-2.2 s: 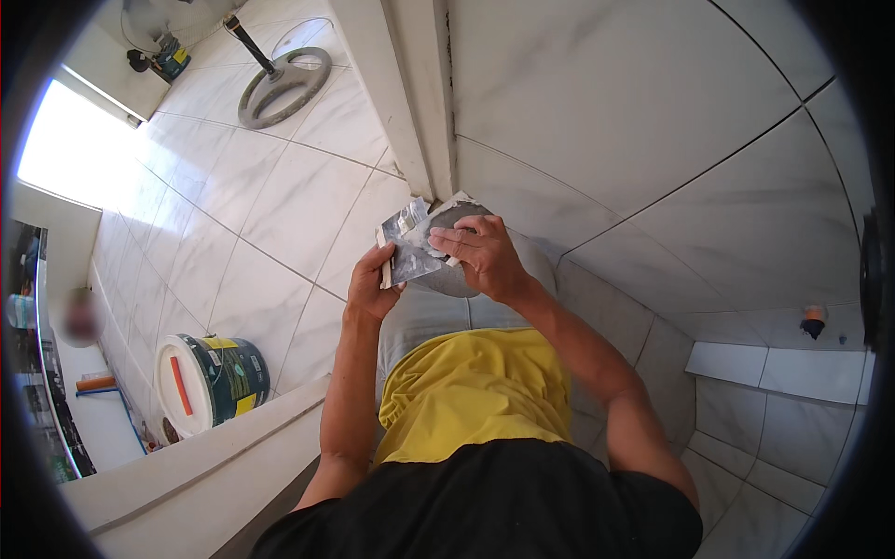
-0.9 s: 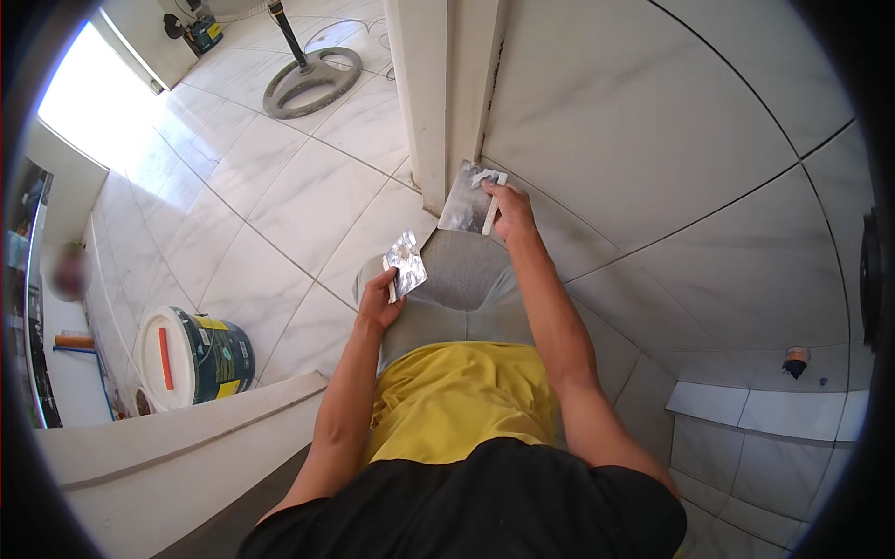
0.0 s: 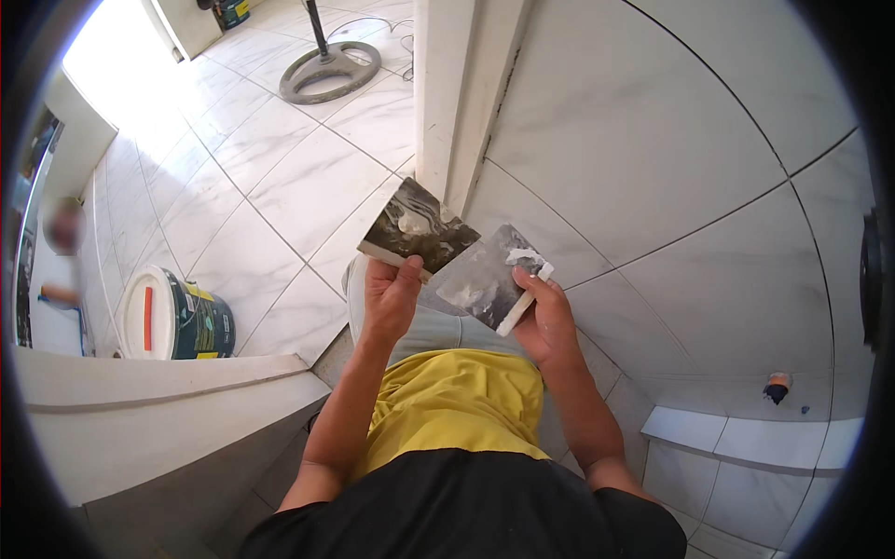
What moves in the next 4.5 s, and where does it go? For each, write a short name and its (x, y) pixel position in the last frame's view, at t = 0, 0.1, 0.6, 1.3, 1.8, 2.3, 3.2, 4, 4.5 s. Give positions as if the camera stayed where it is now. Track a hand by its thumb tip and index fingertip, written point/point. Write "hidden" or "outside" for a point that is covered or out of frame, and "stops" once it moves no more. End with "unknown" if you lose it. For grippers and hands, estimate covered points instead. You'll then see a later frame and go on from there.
metal putty scraper with cream grip: (415, 229) (449, 250) (477, 269) (477, 288) (401, 255) (432, 254) (440, 266) (401, 246) (401, 246)
metal putty scraper with white grip: (495, 279) (505, 269) (545, 273) (540, 264) (555, 271) (514, 322) (511, 278) (475, 225) (480, 218)
left hand: (414, 256)/(414, 232) (434, 273)/(441, 248) (458, 273)/(478, 262) (455, 291)/(470, 271) (390, 272)/(394, 248) (425, 265)/(429, 250) (428, 270)/(435, 262) (393, 253)/(398, 239) (393, 253)/(398, 239)
right hand: (523, 268)/(519, 260) (526, 263)/(519, 257) (553, 276)/(558, 254) (547, 299)/(542, 254) (561, 280)/(560, 268) (523, 299)/(515, 297) (522, 264)/(513, 260) (483, 222)/(483, 222) (491, 212)/(491, 213)

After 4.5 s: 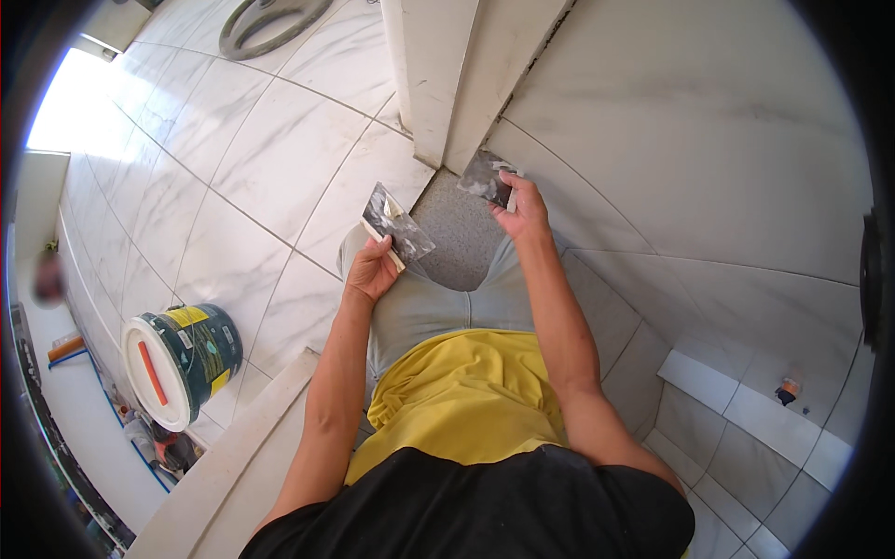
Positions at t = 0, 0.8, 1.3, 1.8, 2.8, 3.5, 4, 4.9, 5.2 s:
metal putty scraper with white grip: (489, 179) (517, 166) (489, 187) (492, 178) (536, 142) (494, 199) (483, 181) stops
right hand: (503, 172)/(502, 171) (531, 162)/(535, 162) (500, 179)/(501, 179) (505, 170)/(506, 170) (547, 140)/(536, 135) (504, 193)/(505, 189) (495, 174)/(498, 171) stops

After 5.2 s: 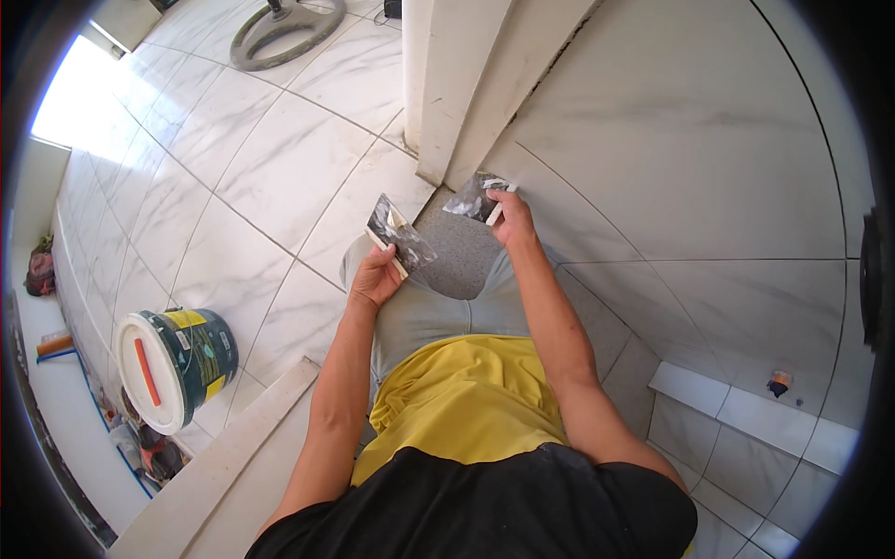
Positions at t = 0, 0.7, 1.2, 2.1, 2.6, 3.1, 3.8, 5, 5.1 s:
metal putty scraper with cream grip: (400, 236) (401, 236) (416, 239) (448, 245) (393, 216) (396, 239) stops
metal putty scraper with white grip: (478, 198) (492, 184) (498, 166) (496, 211) (510, 217) (496, 180) (490, 202) (488, 181) (490, 179)
right hand: (490, 192)/(492, 186) (506, 176)/(507, 169) (518, 161)/(522, 154) (518, 231)/(508, 211) (515, 215)/(510, 207) (511, 173)/(512, 170) (499, 194)/(498, 190) (500, 171)/(501, 169) (502, 169)/(504, 167)

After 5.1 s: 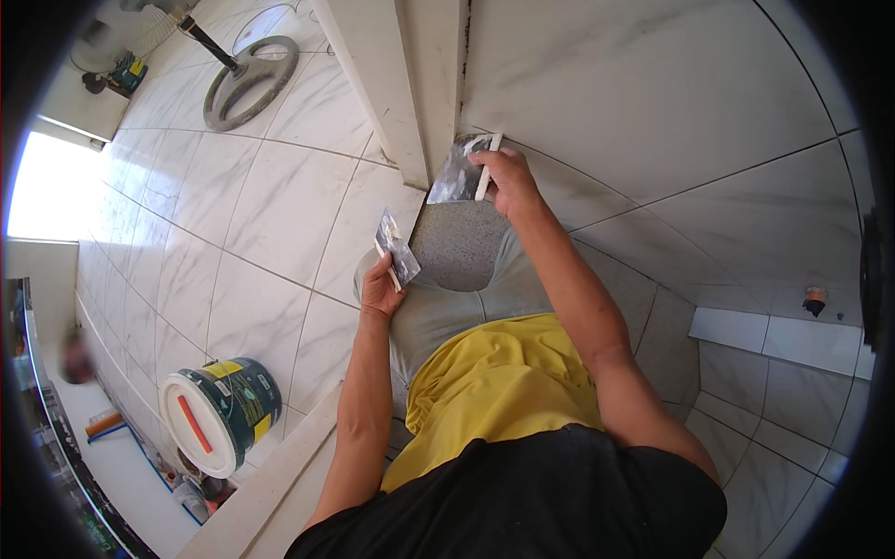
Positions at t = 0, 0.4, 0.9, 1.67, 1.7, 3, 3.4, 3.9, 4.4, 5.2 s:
metal putty scraper with cream grip: (396, 250) (396, 251) (396, 250) (397, 250) (396, 250) (394, 251) (397, 250) (396, 251) (398, 250) (419, 255)
metal putty scraper with white grip: (464, 169) (474, 165) (468, 186) (473, 188) (473, 190) (461, 186) (461, 173) (448, 184) (462, 189) (479, 194)
left hand: (385, 253)/(392, 245) (384, 254)/(392, 247) (385, 255)/(394, 246) (386, 254)/(394, 246) (385, 254)/(394, 246) (385, 254)/(392, 245) (386, 254)/(395, 246) (385, 254)/(394, 246) (387, 253)/(395, 245) (402, 256)/(410, 249)
right hand: (473, 156)/(475, 154) (483, 155)/(483, 149) (472, 175)/(471, 173) (481, 175)/(479, 171) (480, 178)/(479, 174) (467, 176)/(467, 171) (469, 165)/(468, 159) (456, 181)/(457, 184) (466, 182)/(466, 177) (489, 210)/(479, 190)

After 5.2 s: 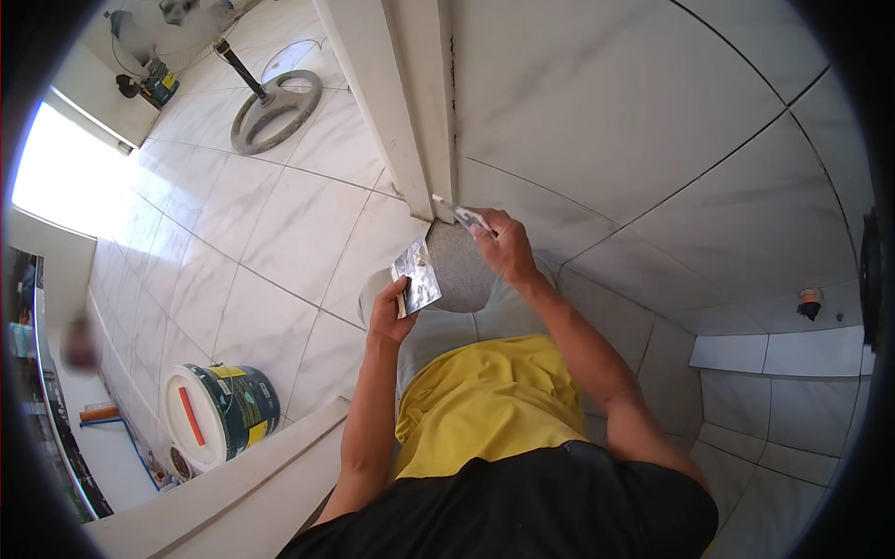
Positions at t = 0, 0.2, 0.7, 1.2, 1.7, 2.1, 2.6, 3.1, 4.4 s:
metal putty scraper with cream grip: (415, 277) (398, 268) (393, 282) (387, 285) (385, 291) (386, 290) (385, 288) (385, 285) (387, 279)
metal putty scraper with white grip: (466, 217) (444, 246) (465, 244) (463, 242) (463, 247) (464, 249) (461, 242) (459, 233) (459, 194)
left hand: (400, 277)/(408, 271) (383, 269)/(391, 266) (383, 284)/(389, 277) (378, 289)/(385, 280) (374, 293)/(382, 287) (376, 291)/(384, 287) (375, 289)/(385, 285) (376, 286)/(383, 281) (377, 282)/(385, 274)
right hand: (475, 231)/(466, 213) (462, 267)/(438, 252) (470, 235)/(470, 233) (464, 236)/(466, 233) (462, 241)/(463, 239) (464, 237)/(465, 236) (464, 231)/(465, 228) (462, 220)/(464, 217) (466, 180)/(467, 172)

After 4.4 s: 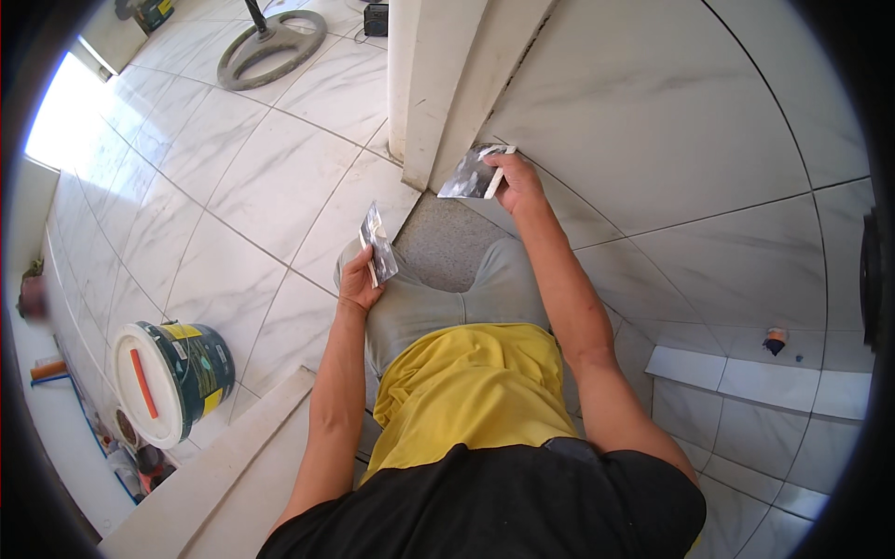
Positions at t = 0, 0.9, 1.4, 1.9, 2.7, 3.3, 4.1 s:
metal putty scraper with cream grip: (378, 245) (423, 220) (432, 233) (391, 229) stops
metal putty scraper with white grip: (475, 170) (505, 267) (505, 254) (480, 201) (472, 178) (474, 166) (479, 192)
left hand: (366, 246)/(376, 239) (412, 222)/(418, 206) (422, 233)/(427, 223) (381, 234)/(388, 222) stops
right hand: (487, 158)/(488, 150) (511, 240)/(500, 235) (513, 224)/(500, 218) (488, 188)/(486, 186) (484, 163)/(486, 161) (487, 148)/(488, 148) (492, 183)/(489, 180)

